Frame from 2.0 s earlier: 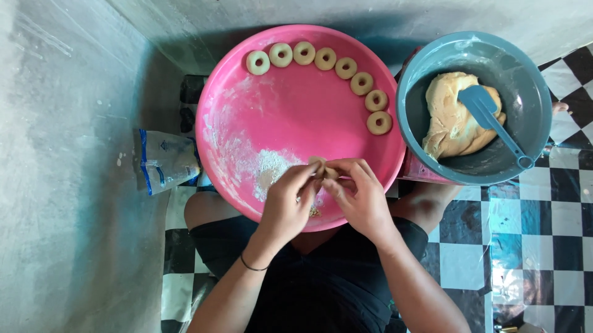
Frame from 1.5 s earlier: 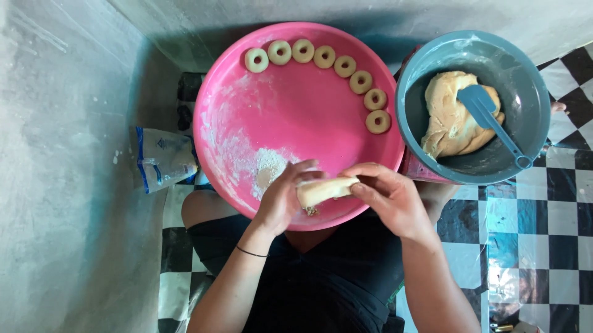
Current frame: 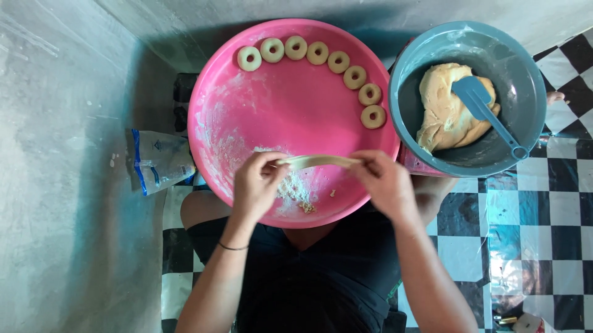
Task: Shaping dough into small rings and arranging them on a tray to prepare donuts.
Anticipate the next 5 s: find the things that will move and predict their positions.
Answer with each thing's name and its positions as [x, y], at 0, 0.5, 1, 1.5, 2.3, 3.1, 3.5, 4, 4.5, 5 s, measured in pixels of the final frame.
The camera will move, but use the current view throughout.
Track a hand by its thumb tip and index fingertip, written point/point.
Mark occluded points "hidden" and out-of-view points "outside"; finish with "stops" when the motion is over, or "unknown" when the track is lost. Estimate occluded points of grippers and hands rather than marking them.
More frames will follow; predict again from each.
small piece of dough: [319, 161] [337, 176] [317, 178] [322, 175] [314, 161] [313, 182] [317, 182] [319, 182] [317, 166] [339, 170]
left hand: [288, 165]/[284, 155] [302, 164]/[310, 156] [337, 189]/[325, 172] [316, 179]/[316, 169] [307, 171]/[301, 156] [330, 192]/[325, 172] [323, 188]/[319, 177] [309, 189]/[313, 175] [278, 165]/[276, 158] [311, 171]/[316, 164]
right hand: [351, 168]/[350, 156] [346, 180]/[340, 163] [329, 186]/[323, 172] [337, 186]/[332, 170] [334, 175]/[333, 163] [327, 199]/[320, 175] [336, 192]/[329, 178] [344, 181]/[339, 169] [356, 169]/[355, 158] [337, 170]/[338, 156]

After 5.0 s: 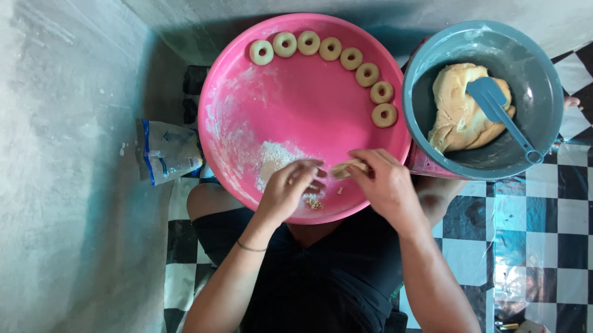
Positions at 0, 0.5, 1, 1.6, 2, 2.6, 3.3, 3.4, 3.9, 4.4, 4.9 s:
small piece of dough: [348, 169] [327, 180] [329, 178] [324, 165] [335, 171] [328, 180] [333, 182] [335, 175] [328, 155] [335, 171] [330, 182]
left hand: [321, 169]/[326, 162] [339, 190]/[332, 175] [320, 186]/[325, 171] [310, 171]/[307, 158] [318, 168]/[311, 147] [333, 184]/[336, 171] [331, 189]/[330, 181] [321, 179]/[321, 168] [299, 169]/[298, 153] [323, 173]/[307, 143] [339, 187]/[329, 186]
right hand: [347, 169]/[349, 155] [343, 193]/[337, 173] [355, 179]/[351, 165] [343, 182]/[344, 166] [345, 179]/[341, 163] [342, 187]/[339, 173] [342, 187]/[344, 173] [347, 180]/[345, 164] [357, 168]/[359, 149] [337, 186]/[335, 165] [347, 192]/[340, 177]

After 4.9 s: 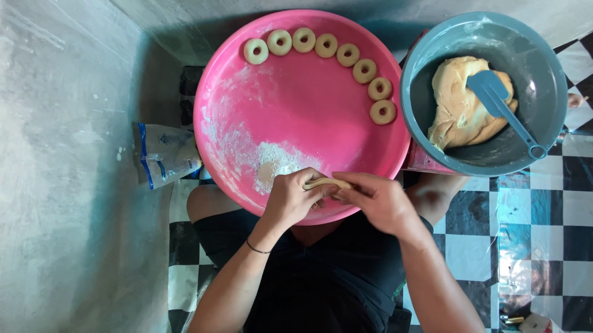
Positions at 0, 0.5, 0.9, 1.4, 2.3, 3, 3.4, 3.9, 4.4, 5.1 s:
small piece of dough: [327, 183] [326, 181] [327, 169] [322, 179] [324, 182] [319, 166] [326, 175] [320, 178] [324, 171] [313, 177]
left hand: [336, 188]/[326, 187] [307, 182]/[314, 170] [299, 172]/[308, 163] [324, 187]/[325, 170] [320, 193]/[320, 176] [301, 169]/[292, 159] [316, 179]/[307, 156] [330, 185]/[321, 170] [306, 174]/[308, 163] [313, 170]/[315, 159]
right hand: [345, 193]/[337, 178] [354, 181]/[349, 167] [356, 169]/[357, 158] [327, 188]/[326, 171] [325, 191]/[326, 174] [338, 182]/[340, 167] [332, 185]/[331, 164] [331, 185]/[326, 174] [353, 174]/[351, 158] [315, 198]/[320, 162]

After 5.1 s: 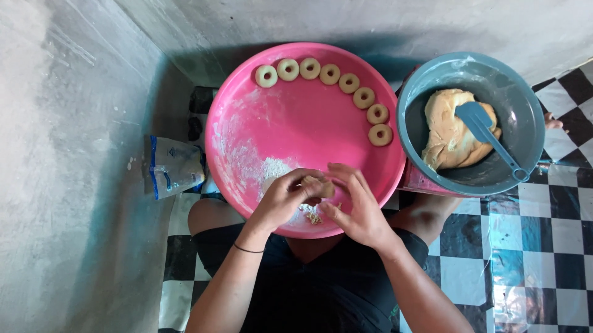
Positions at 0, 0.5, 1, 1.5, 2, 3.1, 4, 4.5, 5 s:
left hand: [318, 180]/[319, 171] [321, 193]/[321, 180] [290, 172]/[296, 163] [319, 184]/[321, 182] [326, 188]/[327, 180] [289, 174]/[290, 163] [326, 192]/[321, 178] [329, 200]/[324, 182] [299, 176]/[298, 164]
right hand: [319, 205]/[325, 172] [330, 196]/[328, 181] [348, 189]/[347, 181] [321, 204]/[335, 177] [324, 204]/[328, 173] [347, 201]/[341, 188] [319, 203]/[323, 172] [335, 198]/[332, 185] [343, 204]/[341, 194]

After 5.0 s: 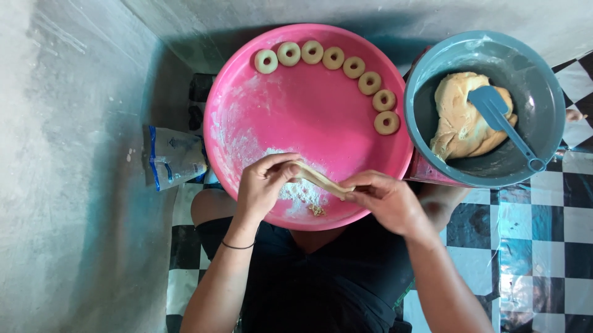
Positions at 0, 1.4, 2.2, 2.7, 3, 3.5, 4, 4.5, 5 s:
small piece of dough: [322, 181] [327, 183] [331, 173] [325, 182] [325, 181] [328, 178] [331, 182] [318, 183] [329, 189]
left hand: [300, 169]/[299, 156] [329, 190]/[328, 179] [302, 175]/[311, 178] [327, 180]/[328, 170] [329, 185]/[324, 168] [325, 189]/[320, 173] [310, 187]/[317, 178] [313, 173]/[322, 165] [326, 182]/[329, 177]
right hand: [346, 198]/[344, 187] [334, 189]/[332, 176] [359, 170]/[360, 158] [320, 200]/[328, 166] [322, 197]/[323, 171] [339, 184]/[336, 169] [358, 180]/[355, 172] [320, 200]/[318, 192] [325, 195]/[325, 177]

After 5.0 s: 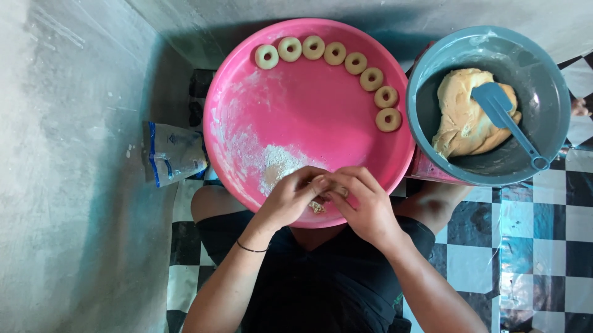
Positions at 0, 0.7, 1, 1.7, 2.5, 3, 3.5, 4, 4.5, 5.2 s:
small piece of dough: [331, 188] [331, 181] [335, 181] [322, 172] [298, 197] [336, 178] [370, 162] [344, 117] hidden hidden
left hand: [328, 180]/[331, 175] [328, 185]/[324, 171] [328, 185]/[330, 172] [310, 164]/[322, 164] [251, 152]/[291, 118] [280, 159]/[325, 145] [351, 151]/[349, 130] [305, 119]/[308, 106] [303, 114]/[302, 89] [303, 110]/[299, 89]
right hand: [327, 193]/[327, 176] [333, 193]/[331, 174] [347, 181]/[342, 168] [320, 194]/[322, 173] [283, 216]/[290, 163] [275, 195]/[285, 151] [370, 151]/[368, 135] [330, 119]/[339, 100] [307, 120]/[306, 102] [327, 104]/[331, 86]

